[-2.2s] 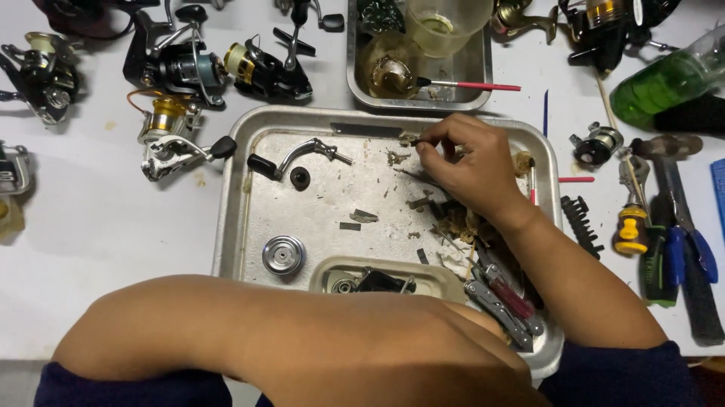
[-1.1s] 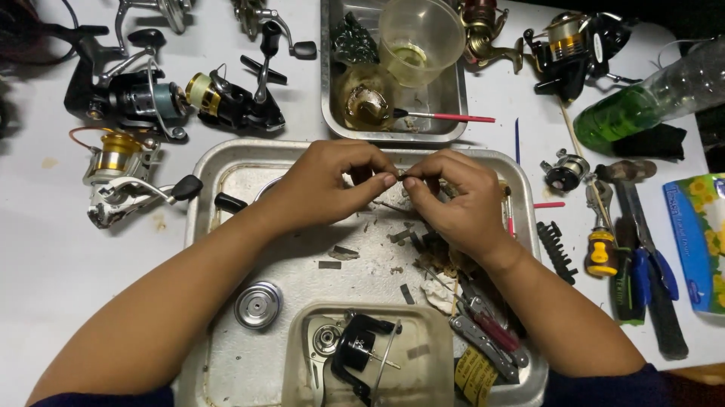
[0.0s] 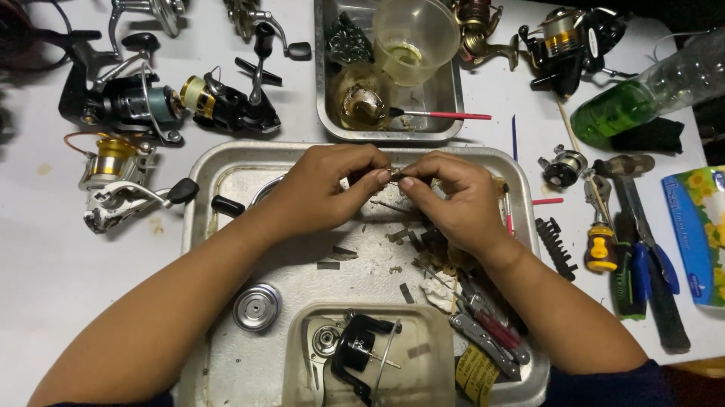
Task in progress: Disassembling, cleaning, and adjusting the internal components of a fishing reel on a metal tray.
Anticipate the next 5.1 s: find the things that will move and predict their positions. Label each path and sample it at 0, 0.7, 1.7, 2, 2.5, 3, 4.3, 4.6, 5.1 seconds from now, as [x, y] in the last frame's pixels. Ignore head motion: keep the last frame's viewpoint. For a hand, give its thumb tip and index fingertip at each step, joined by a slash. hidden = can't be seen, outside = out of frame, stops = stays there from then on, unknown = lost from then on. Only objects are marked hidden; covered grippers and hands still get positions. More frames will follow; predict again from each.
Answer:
right hand: [403, 176]/[402, 177] [400, 185]/[400, 184] [397, 188]/[398, 190] [398, 192]/[400, 192] [406, 184]/[409, 184] [405, 183]/[408, 183] [396, 192]/[400, 192] [400, 186]/[403, 187] [397, 186]/[399, 189]

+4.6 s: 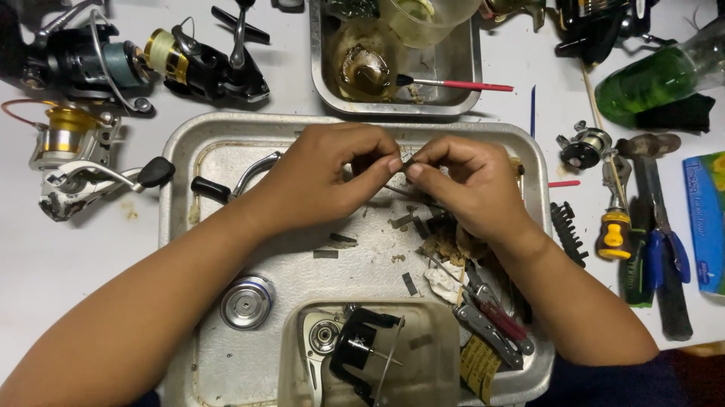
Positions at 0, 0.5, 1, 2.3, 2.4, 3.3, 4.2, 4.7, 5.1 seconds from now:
left hand: [395, 162]/[396, 170] [395, 158]/[390, 169] [392, 153]/[390, 161] [395, 162]/[389, 172] [394, 165]/[388, 173] [395, 167]/[392, 173] [384, 160]/[375, 176] stops
right hand: [408, 170]/[411, 171] [404, 169]/[406, 173] [410, 165]/[409, 168] [411, 175]/[413, 173] [412, 174]/[414, 173] [414, 163]/[416, 162] [412, 155]/[406, 166] [414, 158]/[406, 168] [407, 158]/[398, 164]

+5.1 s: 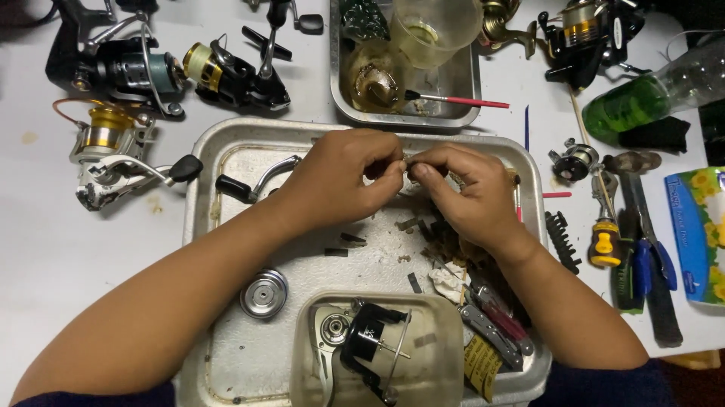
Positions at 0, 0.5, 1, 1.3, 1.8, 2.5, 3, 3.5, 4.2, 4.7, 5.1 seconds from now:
left hand: [397, 167]/[385, 176] [398, 168]/[387, 177] [404, 165]/[398, 171] [406, 167]/[402, 174] [404, 169]/[401, 175] [401, 163]/[396, 172] [406, 168]/[414, 152] [418, 170]/[439, 145] [411, 169]/[421, 156] [416, 172]/[424, 154] [412, 168]/[424, 152]
right hand: [417, 162]/[409, 167] [413, 174]/[413, 169] [417, 171]/[421, 166] [418, 178]/[421, 172] [414, 171]/[417, 166] [410, 180]/[410, 172] [416, 168]/[419, 163] [419, 172]/[425, 167] [421, 161]/[416, 156] [417, 168]/[416, 161] [422, 165]/[417, 159]

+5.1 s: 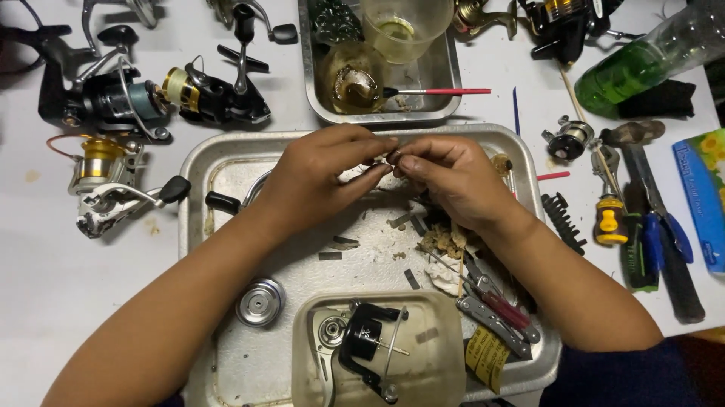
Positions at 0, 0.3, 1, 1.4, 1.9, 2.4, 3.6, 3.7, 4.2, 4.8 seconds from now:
left hand: [387, 165]/[396, 149] [391, 168]/[396, 152] [390, 172]/[396, 157] [390, 172]/[395, 158] [381, 165]/[388, 157] [384, 168]/[387, 159] [368, 151]/[368, 145] [370, 151]/[369, 148] [372, 155]/[373, 153] [377, 156]/[383, 149]
right hand: [401, 161]/[396, 155] [390, 166]/[388, 157] [396, 165]/[390, 161] [399, 165]/[397, 163] [398, 169]/[399, 164] [396, 172]/[396, 173] [397, 157]/[397, 148] stops

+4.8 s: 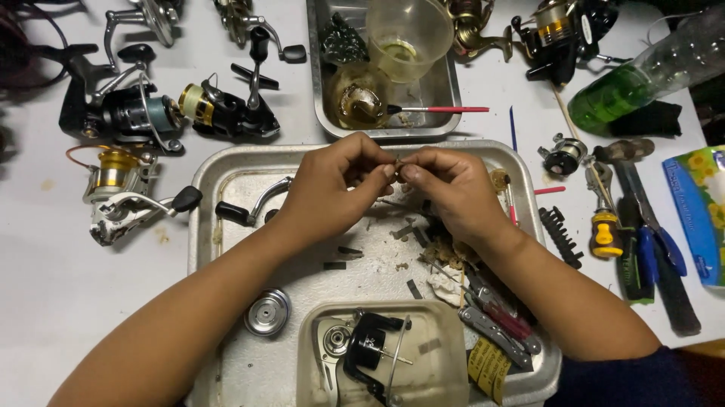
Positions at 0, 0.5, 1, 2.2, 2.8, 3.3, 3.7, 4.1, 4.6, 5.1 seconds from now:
small dark reel part: [398, 168] [397, 172] [399, 173] [402, 184] [402, 181] [400, 182] [401, 181] [402, 184] [400, 182] [409, 179]
left hand: [384, 169]/[389, 162] [385, 174]/[386, 167] [386, 179]/[388, 169] [385, 180]/[397, 168] [385, 181]/[394, 167] [384, 182]/[392, 168] [393, 189]/[398, 177] [390, 177]/[398, 169] [387, 177]/[390, 171] [394, 191]/[399, 188]
right hand: [404, 168]/[400, 162] [402, 174]/[400, 168] [403, 172]/[402, 159] [400, 189]/[400, 186] [407, 178]/[401, 178] [401, 184]/[404, 182] [405, 177]/[409, 180] [403, 184]/[405, 187] [402, 182]/[401, 181] [410, 172]/[409, 177]

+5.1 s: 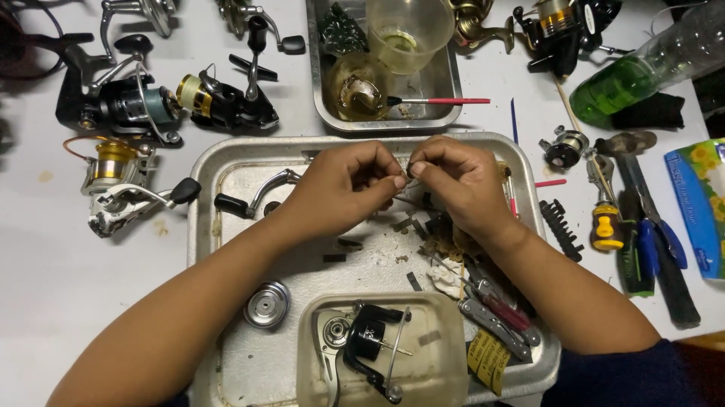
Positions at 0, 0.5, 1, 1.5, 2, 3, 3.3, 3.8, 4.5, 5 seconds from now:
small dark reel part: [410, 171] [412, 176] [414, 157] [403, 166] [415, 146] [376, 225] [391, 223] [422, 349] hidden hidden
left hand: [395, 183]/[400, 180] [396, 178]/[399, 176] [384, 168]/[385, 167] [393, 178]/[393, 176] [378, 162]/[379, 161] [371, 226]/[362, 215] [383, 250]/[378, 232] [255, 197]/[265, 164] [259, 345]/[244, 274] [266, 345]/[255, 283]
right hand: [411, 164]/[410, 169] [410, 169]/[414, 177] [419, 154]/[414, 158] [404, 167]/[406, 166] [420, 142]/[414, 145] [379, 230]/[380, 216] [394, 225]/[399, 214] [447, 358]/[427, 343] [482, 271]/[495, 211] [463, 256]/[467, 227]

